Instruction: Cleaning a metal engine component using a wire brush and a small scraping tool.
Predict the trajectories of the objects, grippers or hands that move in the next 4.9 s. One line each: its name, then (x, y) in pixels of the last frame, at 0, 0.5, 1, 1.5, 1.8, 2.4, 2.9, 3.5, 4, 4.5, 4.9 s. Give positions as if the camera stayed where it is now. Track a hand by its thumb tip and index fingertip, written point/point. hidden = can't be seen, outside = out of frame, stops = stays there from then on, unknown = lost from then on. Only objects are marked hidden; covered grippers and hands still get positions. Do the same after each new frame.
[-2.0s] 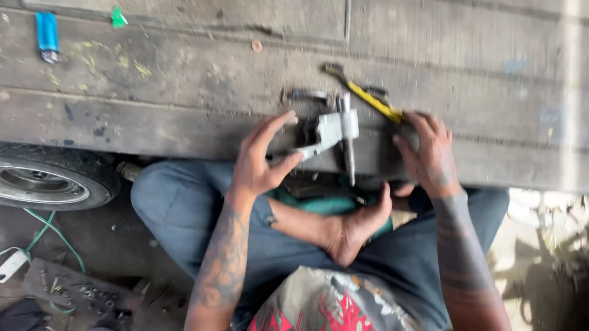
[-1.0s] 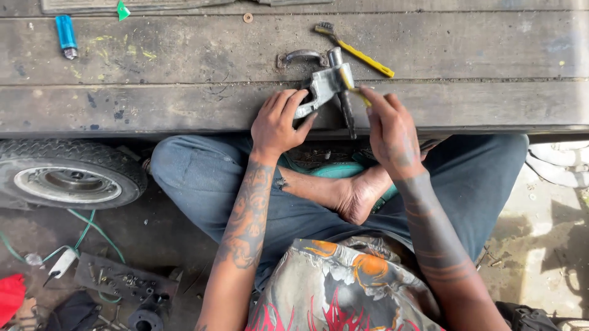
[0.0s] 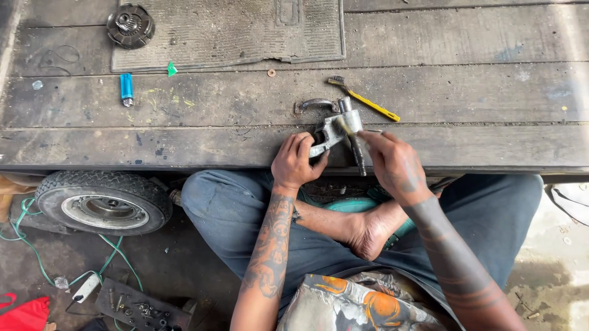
yellow-handled wire brush: (363, 137) (358, 140) (374, 134) (379, 148) (392, 144) (387, 170) (387, 168) (393, 169) (394, 171) (405, 155) (390, 160)
right hand: (369, 149)/(359, 136) (361, 148)/(357, 142) (376, 144)/(370, 137) (383, 156)/(373, 151) (393, 150)/(385, 145) (386, 173)/(376, 168) (388, 172)/(385, 166) (395, 170)/(392, 166) (391, 172)/(392, 166) (411, 159)/(406, 151) (392, 165)/(389, 160)

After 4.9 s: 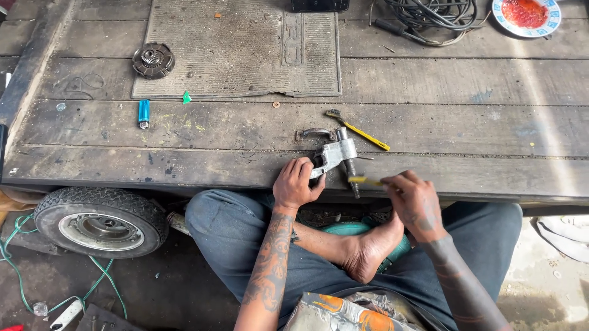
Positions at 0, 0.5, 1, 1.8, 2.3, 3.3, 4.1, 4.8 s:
yellow-handled wire brush: (383, 183) (381, 178) (384, 177) (388, 172) (389, 168) (380, 180) (385, 171) (395, 165)
right hand: (384, 188)/(381, 183) (381, 183)/(381, 178) (385, 178)/(384, 175) (388, 176)/(389, 170) (393, 173)/(393, 167) (386, 182)/(385, 180) (388, 175)/(388, 172) (396, 168)/(399, 162)

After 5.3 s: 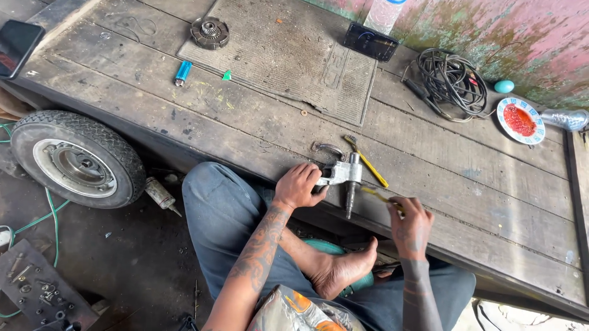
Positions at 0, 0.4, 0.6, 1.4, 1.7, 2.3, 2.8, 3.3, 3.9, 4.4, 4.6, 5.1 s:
yellow-handled wire brush: (387, 200) (385, 207) (386, 202) (382, 161) (383, 170) (364, 182) (371, 186) (361, 192) (366, 205) (370, 215) (371, 224) (389, 215)
right hand: (388, 204)/(391, 200) (381, 210)/(382, 207) (386, 204)/(387, 202) (382, 166)/(382, 163) (383, 176)/(381, 174) (363, 187)/(363, 184) (371, 189)/(370, 187) (361, 194)/(360, 190) (366, 210)/(367, 206) (370, 217)/(371, 215) (371, 227)/(372, 224) (389, 221)/(392, 216)

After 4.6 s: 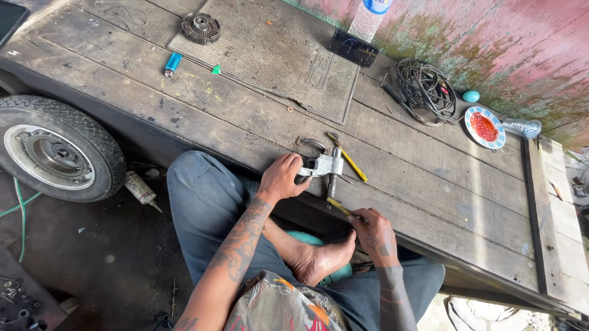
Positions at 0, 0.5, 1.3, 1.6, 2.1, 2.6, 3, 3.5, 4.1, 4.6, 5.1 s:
yellow-handled wire brush: (351, 213) (367, 206) (357, 206) (371, 201) (375, 202) (365, 206) (367, 214) (367, 208) (361, 204) stops
left hand: (309, 179)/(299, 169) (306, 187)/(297, 177) (312, 187)/(300, 180) (313, 186)/(300, 180) (307, 182)/(304, 184) (312, 178)/(307, 184) (317, 190)/(306, 182) (309, 190)/(302, 181) stops
right hand: (351, 217)/(352, 214) (368, 212)/(370, 208) (358, 205)/(358, 203) (370, 205)/(370, 200) (378, 204)/(378, 199) (367, 207)/(364, 204) (372, 214)/(368, 211) (369, 209)/(366, 208) (363, 206)/(361, 203) stops

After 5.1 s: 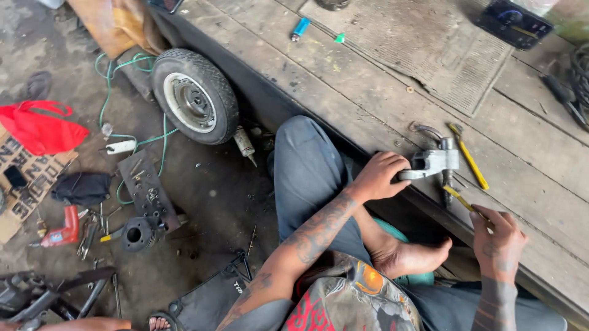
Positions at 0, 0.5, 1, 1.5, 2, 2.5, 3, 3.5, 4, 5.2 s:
silver metal engine arm with shaft: (438, 162) (439, 163) (440, 162) (441, 161) (442, 162) (443, 161) (443, 159) (452, 157) (447, 162) (428, 138)
yellow-handled wire brush: (473, 210) (472, 221) (479, 217) (478, 201) (485, 192) (484, 193) (523, 208) (531, 218) stops
left hand: (410, 182)/(407, 170) (409, 183)/(408, 171) (409, 184)/(410, 171) (409, 182)/(410, 171) (410, 183)/(410, 171) (412, 182)/(410, 171) (419, 180)/(411, 166) (455, 169)/(441, 137) (436, 173)/(448, 149) (425, 138)/(434, 123)
right hand: (473, 215)/(472, 208) (472, 225)/(471, 219) (478, 219)/(478, 214) (480, 205)/(483, 201) (487, 198)/(487, 193) (486, 198)/(487, 194) (524, 216)/(533, 213) (459, 191)/(467, 182) (456, 181)/(460, 179) (455, 172)/(460, 172)

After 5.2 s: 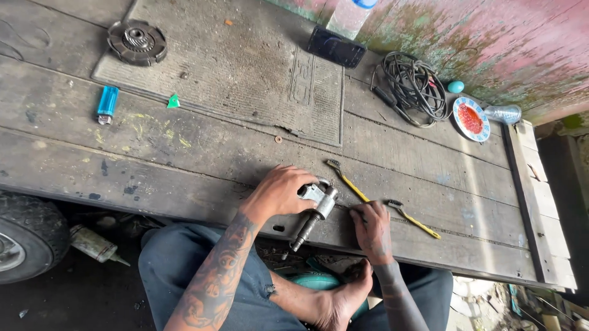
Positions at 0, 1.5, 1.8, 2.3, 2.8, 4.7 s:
silver metal engine arm with shaft: (320, 202) (327, 202) (328, 202) (330, 201) (332, 202) (285, 192)
left hand: (318, 205)/(318, 182) (334, 192)/(330, 174) (334, 191)/(331, 172) (336, 190)/(335, 169) (339, 188)/(335, 186) (287, 201)/(286, 199)
right hand: (351, 212)/(354, 209) (347, 197)/(348, 199) (347, 196)/(348, 198) (343, 198)/(343, 198) (340, 199)/(343, 200) unknown

